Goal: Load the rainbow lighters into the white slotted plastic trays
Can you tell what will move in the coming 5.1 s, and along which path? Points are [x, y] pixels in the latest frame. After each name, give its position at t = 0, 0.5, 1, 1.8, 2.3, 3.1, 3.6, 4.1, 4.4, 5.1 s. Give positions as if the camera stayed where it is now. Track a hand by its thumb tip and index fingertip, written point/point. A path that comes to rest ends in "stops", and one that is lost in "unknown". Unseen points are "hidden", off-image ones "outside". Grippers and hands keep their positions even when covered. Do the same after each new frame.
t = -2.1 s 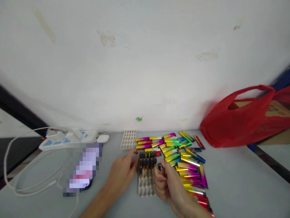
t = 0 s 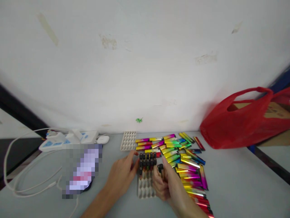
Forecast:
gold-orange rainbow lighter: [162, 171] [154, 178] [148, 176] [145, 172] stops
blue-yellow rainbow lighter: [175, 162] [175, 162] [175, 162] [173, 164] [172, 164] [165, 173] [165, 170] [170, 156] [172, 162] [166, 171]
right hand: [161, 158]/[159, 181] [150, 180]/[150, 178] [146, 182]/[143, 175] [171, 157]/[171, 160] [167, 171]/[168, 170] [166, 174]/[168, 169] [170, 171]/[167, 167] [170, 151]/[172, 156] [170, 153]/[168, 163] [162, 160]/[166, 179]

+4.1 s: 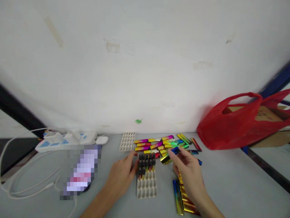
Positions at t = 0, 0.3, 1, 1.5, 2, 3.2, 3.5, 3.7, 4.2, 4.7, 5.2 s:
blue-yellow rainbow lighter: [170, 156] [172, 161] [166, 170] [164, 172] [164, 174] [165, 172] [163, 173] [163, 171] [152, 174] [149, 171] [148, 172]
left hand: [136, 161]/[138, 157] [136, 161]/[138, 157] [136, 160]/[138, 158] [136, 161]/[138, 158] [136, 161]/[138, 158] [136, 161]/[138, 158] [136, 161]/[138, 158] [136, 161]/[139, 158] [137, 161]/[139, 158] [136, 160]/[139, 158] [131, 157]/[136, 160]
right hand: [170, 151]/[171, 156] [169, 154]/[167, 163] [162, 160]/[165, 179] [162, 158]/[163, 181] [160, 164]/[163, 183] [161, 162]/[165, 182] [161, 159]/[162, 182] [162, 162]/[156, 172] [150, 179]/[148, 172] [151, 178]/[148, 166] [174, 159]/[172, 160]

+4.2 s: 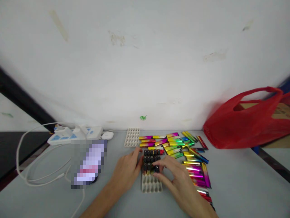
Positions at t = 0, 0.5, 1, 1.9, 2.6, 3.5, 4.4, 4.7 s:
green-yellow rainbow lighter: [177, 155] [177, 155] [177, 155] [168, 162] [172, 155] [180, 159] [173, 166] [173, 166]
left hand: [141, 157]/[143, 154] [140, 156]/[143, 154] [136, 152]/[140, 156] [133, 150]/[132, 142] [134, 147]/[133, 146] [138, 150]/[137, 145] stops
right hand: [155, 174]/[153, 167] [155, 174]/[152, 162] [178, 156]/[176, 157] [171, 163]/[169, 159] [174, 150]/[170, 147] [176, 146]/[180, 167] [169, 156]/[175, 175] [168, 155]/[175, 175]

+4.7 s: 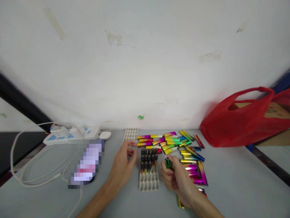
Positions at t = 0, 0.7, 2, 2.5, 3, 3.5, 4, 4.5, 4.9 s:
green-yellow rainbow lighter: [169, 164] [168, 165] [163, 162] [157, 166] [154, 167] stops
gold-silver rainbow lighter: [171, 150] [171, 150] [171, 150] [171, 150] [171, 150] [169, 150] [169, 154] [167, 156] [171, 153]
right hand: [165, 154]/[171, 174] [164, 155]/[170, 174] [163, 157]/[158, 166] [156, 171]/[152, 165] [155, 173]/[151, 167] [171, 152]/[168, 151] [174, 156]/[166, 153] [167, 156]/[166, 156] [166, 151]/[166, 152]

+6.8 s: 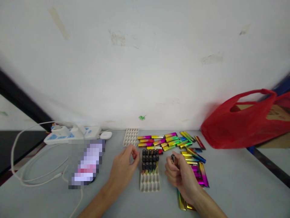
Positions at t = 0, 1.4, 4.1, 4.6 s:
gold-silver rainbow lighter: [174, 160] [170, 163] stops
right hand: [171, 151]/[176, 170] [166, 155]/[172, 174] [167, 151]/[162, 165] [168, 151]/[162, 165]

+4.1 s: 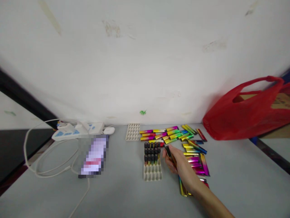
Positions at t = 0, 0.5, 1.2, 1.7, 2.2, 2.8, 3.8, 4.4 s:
gold-silver rainbow lighter: [169, 154] [170, 153] [169, 155] [164, 160] [163, 159] [161, 158] stops
gold-green rainbow lighter: [171, 140] [171, 140] [171, 140] [171, 140] [171, 140] [171, 140] [169, 141] [169, 147]
right hand: [168, 144]/[163, 157] [169, 143]/[163, 157] [167, 148]/[163, 153] [160, 165]/[157, 160] [160, 164]/[157, 158] [161, 161]/[158, 157] [173, 150]/[165, 140] [175, 147]/[169, 146]

